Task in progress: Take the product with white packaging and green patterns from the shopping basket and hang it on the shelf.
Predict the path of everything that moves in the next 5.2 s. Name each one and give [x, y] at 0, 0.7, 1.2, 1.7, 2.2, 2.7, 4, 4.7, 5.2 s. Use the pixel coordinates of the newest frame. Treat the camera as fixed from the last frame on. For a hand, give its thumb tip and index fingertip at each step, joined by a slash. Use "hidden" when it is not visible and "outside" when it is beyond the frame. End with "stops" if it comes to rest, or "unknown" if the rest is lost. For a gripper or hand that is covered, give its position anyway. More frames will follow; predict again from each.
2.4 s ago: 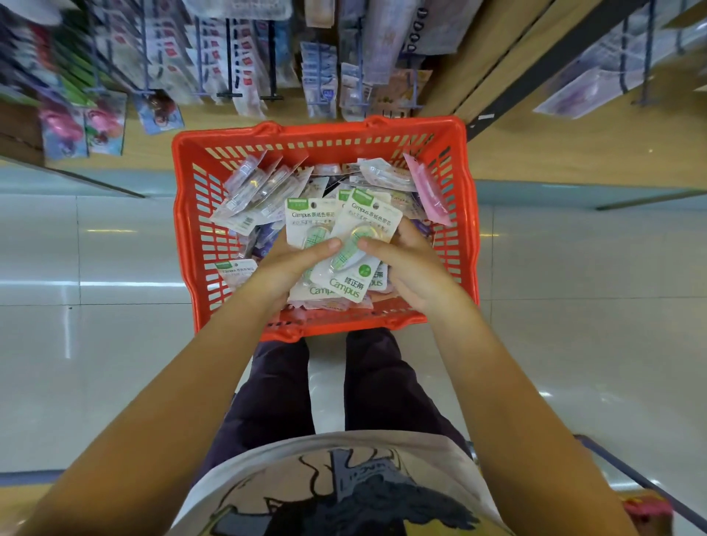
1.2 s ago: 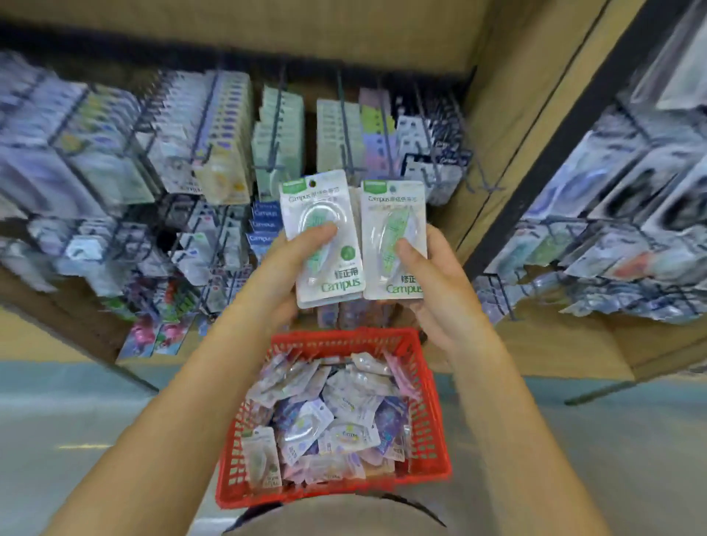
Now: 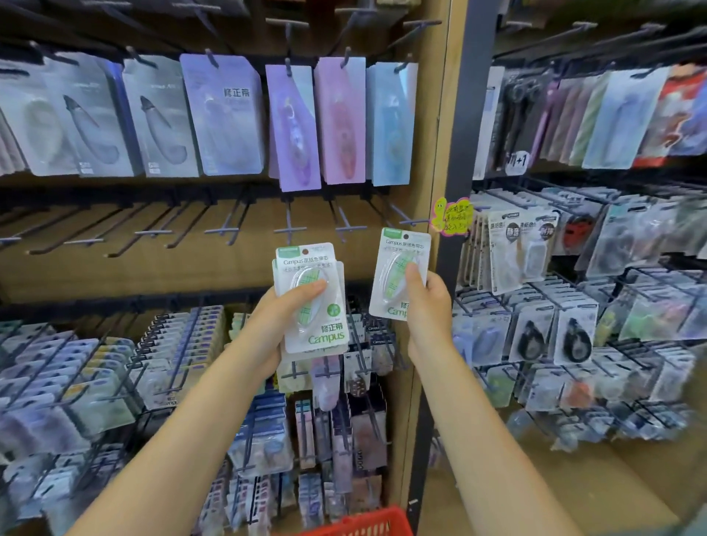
white and green correction tape pack: [312, 296] [332, 301] [364, 308] [405, 275] [398, 271] [396, 261] hidden hidden hidden
white and green correction tape pack: hidden hidden hidden [341, 318] [337, 309] [349, 313] [399, 270] [407, 248] hidden
white and green correction tape pack: hidden hidden hidden hidden hidden hidden [347, 302] [388, 288] [402, 275]
left hand: [330, 285]/[327, 273] [346, 290]/[342, 277] [378, 295]/[378, 282] [351, 293]/[356, 286] [338, 283]/[342, 278] [354, 292]/[342, 284] [355, 303]/[342, 279] [378, 287]/[370, 275] [352, 290]/[349, 276]
right hand: [411, 265]/[401, 272] [404, 283]/[402, 302] [372, 313]/[370, 318] [409, 281]/[408, 284] [403, 273]/[402, 286] [370, 317]/[370, 326] [408, 284]/[408, 297] [398, 297]/[398, 296] [403, 284]/[407, 282]

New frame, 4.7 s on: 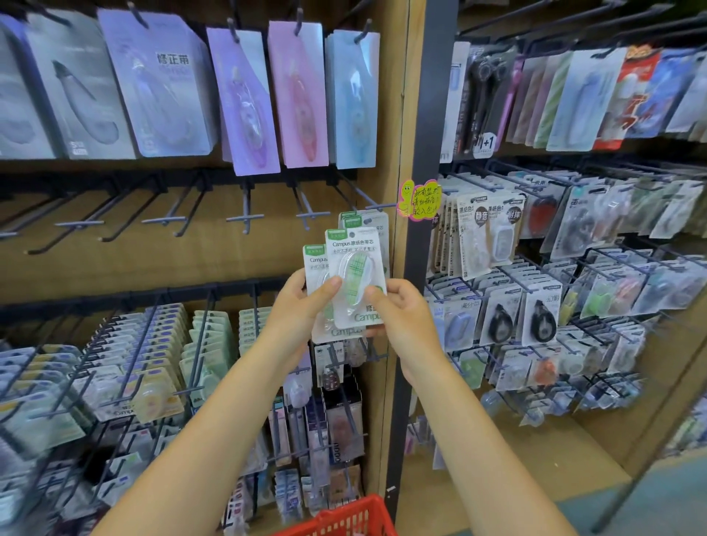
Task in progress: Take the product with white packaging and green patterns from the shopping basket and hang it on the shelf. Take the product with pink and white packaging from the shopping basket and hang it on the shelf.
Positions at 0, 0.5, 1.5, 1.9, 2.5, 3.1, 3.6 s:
white and green correction tape pack: [357, 277] [371, 263] hidden hidden hidden hidden hidden
white and green correction tape pack: [321, 290] [315, 284] [371, 260] [366, 261] [363, 256] [352, 241] [362, 243]
left hand: [345, 277]/[337, 264] [319, 281]/[315, 267] [368, 252]/[373, 259] [365, 252]/[368, 255] [357, 257]/[338, 255] [344, 232]/[336, 218] [317, 390]/[319, 399]
right hand: [368, 286]/[368, 286] [372, 272]/[376, 270] [378, 272]/[390, 239] [373, 268]/[381, 236] [362, 270]/[372, 235] [359, 244]/[359, 217] [361, 399]/[366, 389]

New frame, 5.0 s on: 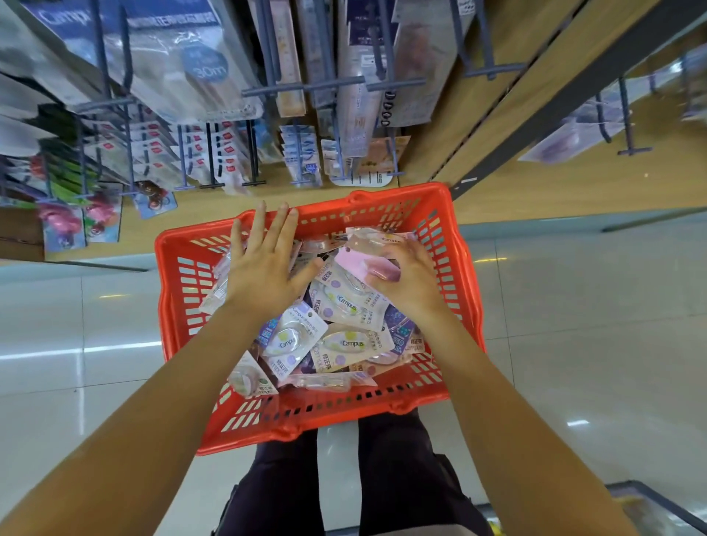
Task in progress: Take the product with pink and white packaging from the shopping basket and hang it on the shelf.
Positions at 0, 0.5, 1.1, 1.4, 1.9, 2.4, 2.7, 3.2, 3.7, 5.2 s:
pink and white correction tape pack: [368, 265] [377, 263] [364, 292] [360, 318] [377, 328] [362, 306] [355, 306] [320, 297] [315, 299] hidden
white and yellow correction tape pack: hidden hidden hidden hidden [381, 343] [372, 356] [372, 357] [390, 295] [382, 284] hidden
white and yellow correction tape pack: hidden hidden hidden hidden [339, 320] [332, 297] [332, 291] [360, 297] [352, 288] hidden
left hand: [318, 256]/[290, 209] [318, 257]/[295, 212] [314, 300]/[278, 264] [319, 317]/[286, 277] [350, 342]/[332, 323] [341, 329]/[337, 311] [332, 326]/[318, 282] [326, 325]/[316, 299] [329, 301]/[322, 282] unknown
right hand: [367, 278]/[379, 257] [349, 266]/[384, 231] [344, 279]/[363, 248] [339, 316]/[358, 283] [369, 326]/[373, 312] [364, 310]/[371, 286] [359, 307]/[367, 269] [391, 288]/[388, 267] [385, 283]/[372, 269] unknown

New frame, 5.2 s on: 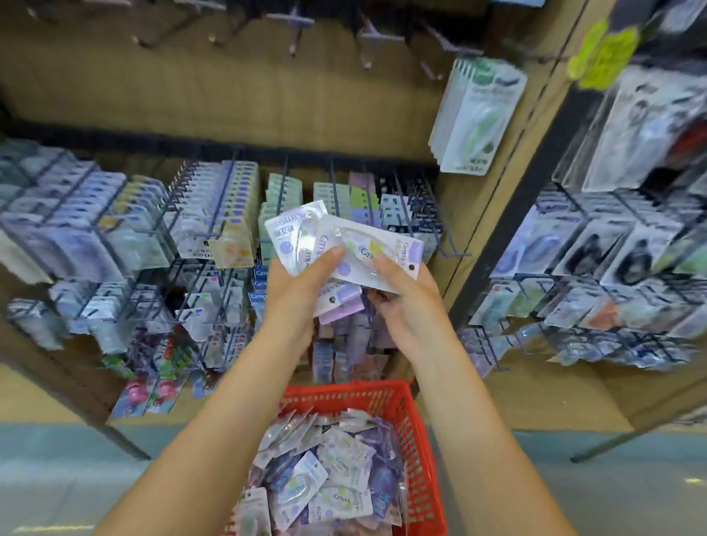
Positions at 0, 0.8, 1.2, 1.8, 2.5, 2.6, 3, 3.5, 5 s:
pink and white correction tape pack: [340, 306] [338, 241] [339, 237] [357, 188] [366, 194] [361, 194] [350, 186] [354, 190] outside
white and yellow correction tape pack: [370, 254] [445, 114] [442, 116] [469, 67] [469, 67] [469, 67] hidden hidden hidden
white and yellow correction tape pack: [309, 252] [337, 167] [350, 155] [402, 186] [435, 175] [455, 161] [440, 134] [429, 128] [426, 118]
left hand: [343, 258]/[329, 240] [344, 143]/[343, 139] [353, 130]/[346, 123] [419, 190]/[387, 156] [429, 163]/[397, 141] [410, 163]/[388, 143] [382, 146]/[370, 130] [376, 155]/[366, 134] outside
right hand: [374, 259]/[372, 244] [445, 105]/[433, 112] [446, 98]/[466, 100] [421, 152]/[436, 141] [436, 168]/[434, 169] [458, 150]/[454, 151] [451, 121]/[441, 125] [436, 112]/[439, 127] outside

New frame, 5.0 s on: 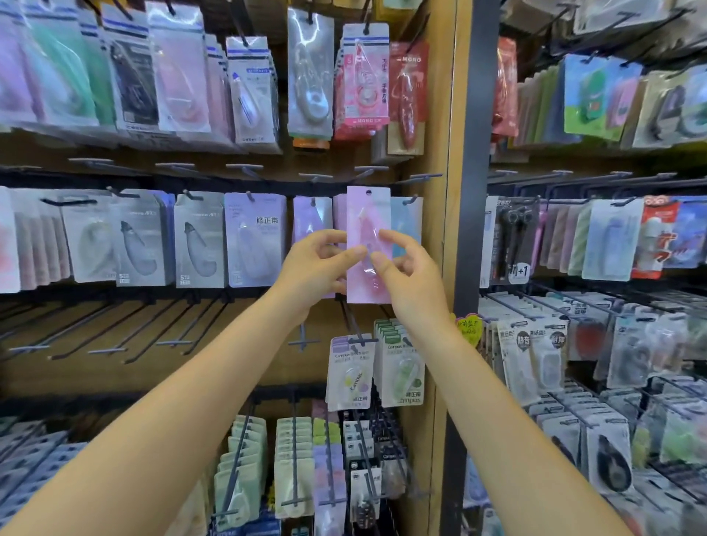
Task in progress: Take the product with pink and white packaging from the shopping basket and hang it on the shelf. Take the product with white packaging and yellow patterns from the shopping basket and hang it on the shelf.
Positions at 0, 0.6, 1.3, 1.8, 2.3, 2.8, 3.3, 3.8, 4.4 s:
pink and white correction tape pack: [369, 244] [366, 246] [354, 246] [357, 254] stops
left hand: [362, 245]/[352, 239] [359, 247]/[350, 239] [331, 255]/[325, 222] [327, 251]/[317, 218] outside outside outside outside outside
right hand: [376, 251]/[380, 229] [377, 248]/[377, 227] [352, 245]/[358, 207] [353, 245]/[360, 216] [365, 534]/[366, 521] outside outside outside outside

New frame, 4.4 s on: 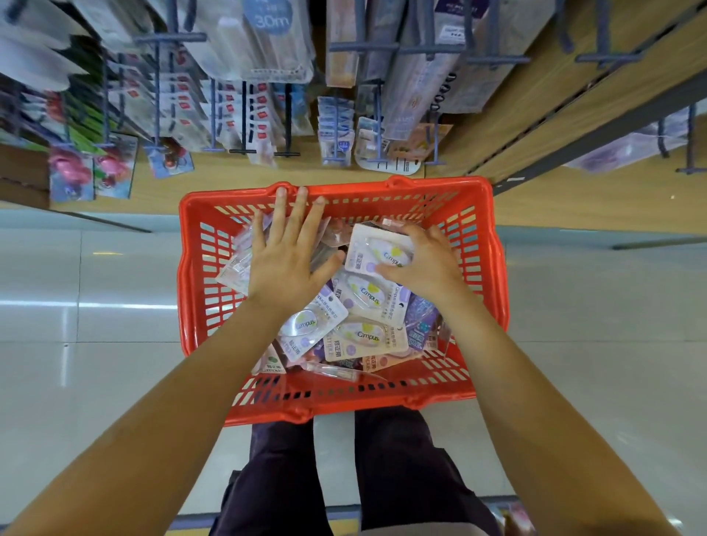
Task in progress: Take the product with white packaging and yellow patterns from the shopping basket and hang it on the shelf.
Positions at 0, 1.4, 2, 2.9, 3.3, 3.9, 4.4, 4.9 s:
white and yellow correction tape pack: [381, 254] [352, 349] [337, 320] [472, 248] hidden hidden hidden hidden
bunch of white and yellow correction tape packs: [309, 323] [309, 317] [292, 326] [343, 297] hidden hidden hidden hidden
left hand: [338, 249]/[315, 201] [325, 319]/[317, 306] [300, 310]/[295, 319] [393, 342]/[369, 266] unknown
right hand: [373, 267]/[395, 228] [347, 357]/[365, 326] [328, 316]/[326, 303] [462, 228]/[426, 203] unknown

